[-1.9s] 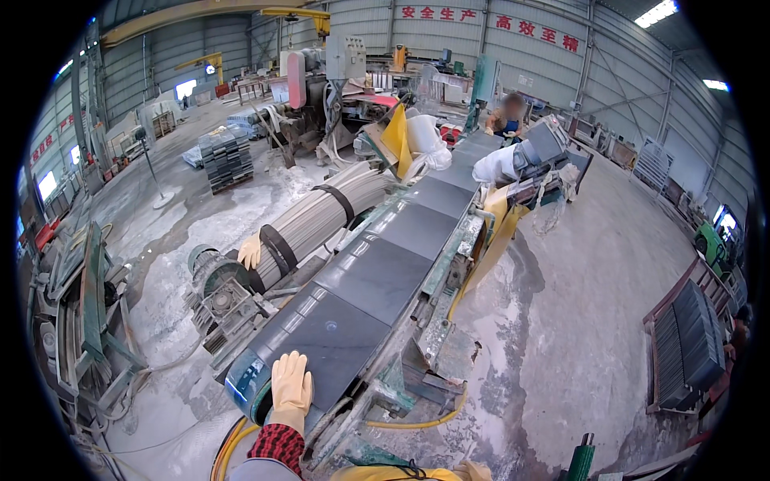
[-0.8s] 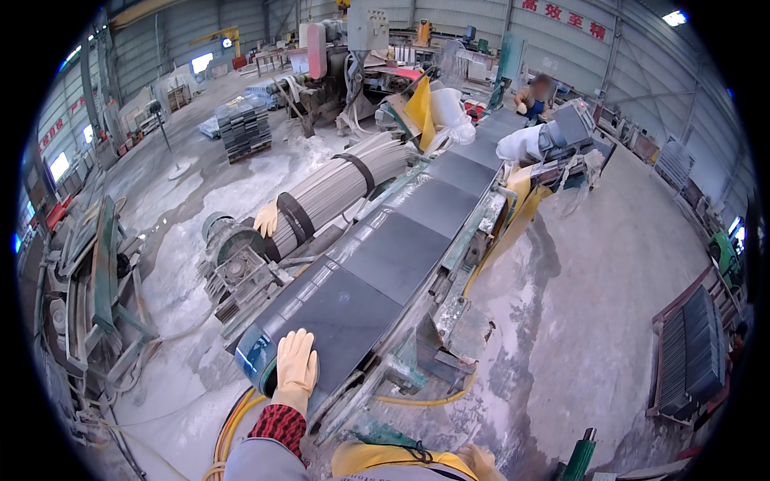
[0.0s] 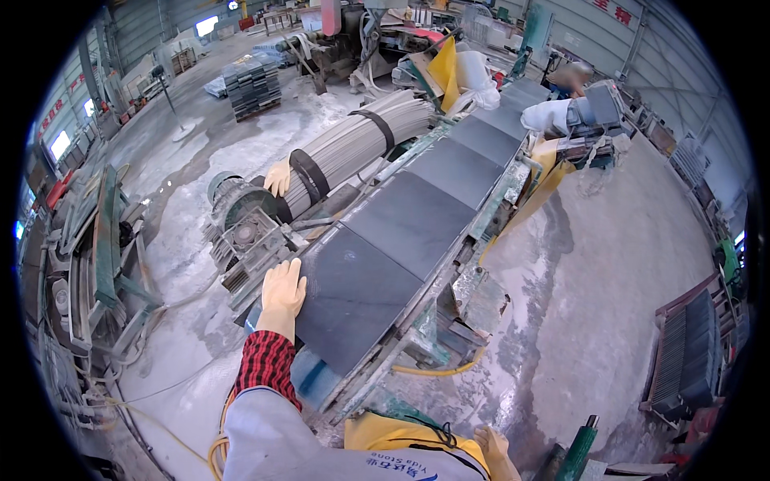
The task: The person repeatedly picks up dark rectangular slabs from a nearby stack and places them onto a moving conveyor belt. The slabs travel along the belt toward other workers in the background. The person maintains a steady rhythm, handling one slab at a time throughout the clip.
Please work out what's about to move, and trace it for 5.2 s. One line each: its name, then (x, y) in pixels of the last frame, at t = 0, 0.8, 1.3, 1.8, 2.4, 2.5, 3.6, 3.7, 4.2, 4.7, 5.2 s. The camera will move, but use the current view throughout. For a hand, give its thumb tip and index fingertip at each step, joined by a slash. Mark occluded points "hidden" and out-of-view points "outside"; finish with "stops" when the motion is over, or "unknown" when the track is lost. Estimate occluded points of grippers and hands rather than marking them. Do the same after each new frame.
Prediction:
dark square stone slab: (351, 296) (344, 309) (341, 307) (347, 314) (573, 463) outside hidden hidden hidden hidden hidden
left hand: (304, 280)/(298, 263) (283, 333)/(286, 331) (263, 321)/(276, 320) (292, 328)/(301, 310) (455, 444)/(476, 423) (514, 465)/(523, 450) outside outside outside outside outside
right hand: (487, 428)/(482, 428) (484, 426)/(480, 425) (484, 427)/(481, 427) (482, 430)/(476, 428) (530, 465)/(517, 457) outside outside outside outside outside outside

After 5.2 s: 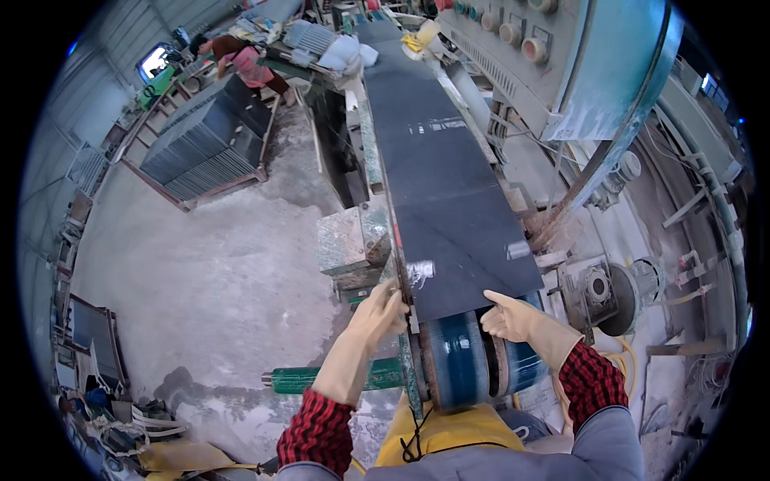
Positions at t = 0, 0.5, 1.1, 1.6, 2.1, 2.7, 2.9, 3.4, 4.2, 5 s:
dark square stone slab: (467, 253) outside stops
left hand: (399, 295)/(395, 283) outside outside outside outside outside outside outside outside outside
right hand: (492, 294)/(487, 312) (406, 315)/(404, 342) (357, 427)/(360, 440) outside outside outside outside (351, 480)/(355, 478) stops

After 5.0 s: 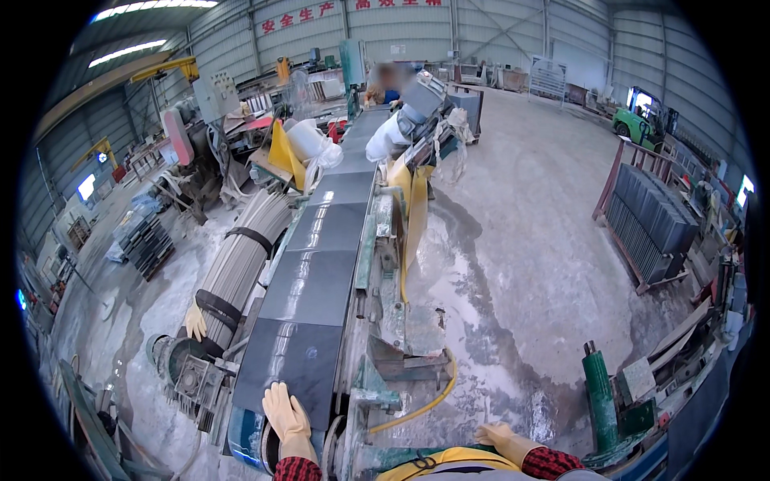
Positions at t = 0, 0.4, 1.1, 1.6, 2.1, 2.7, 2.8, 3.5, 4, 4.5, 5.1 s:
left hand: (293, 399)/(282, 385) (291, 403)/(281, 389) (289, 408)/(279, 394) (289, 412)/(279, 398) (288, 416)/(278, 402) (287, 421)/(278, 407) (287, 422)/(277, 408) (285, 429)/(276, 415) (283, 433)/(275, 420) (282, 438)/(275, 425) (247, 417)/(233, 406)

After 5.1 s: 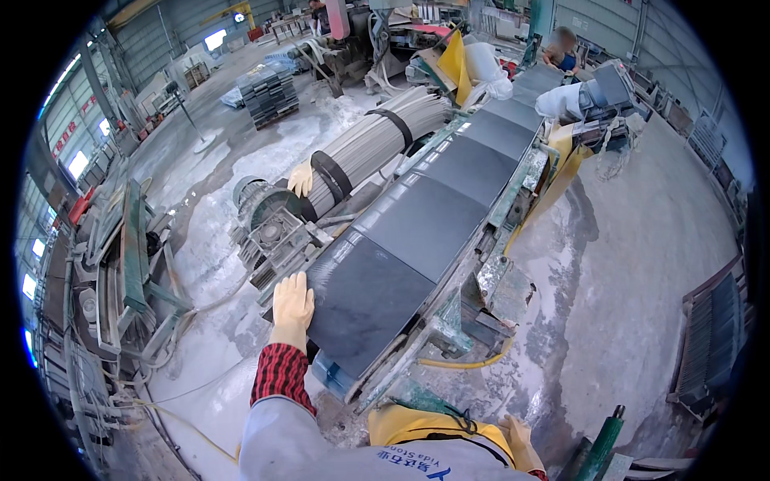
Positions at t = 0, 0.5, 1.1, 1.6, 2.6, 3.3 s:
dark square stone slab: (357, 299) (359, 305) (351, 307) (344, 303) outside outside
left hand: (312, 291)/(304, 275) (298, 298)/(296, 281) (303, 334)/(313, 335) (310, 318)/(318, 305) outside outside
right hand: (509, 417)/(506, 417) (511, 419)/(508, 420) (506, 416)/(503, 417) (510, 422)/(505, 421) outside outside

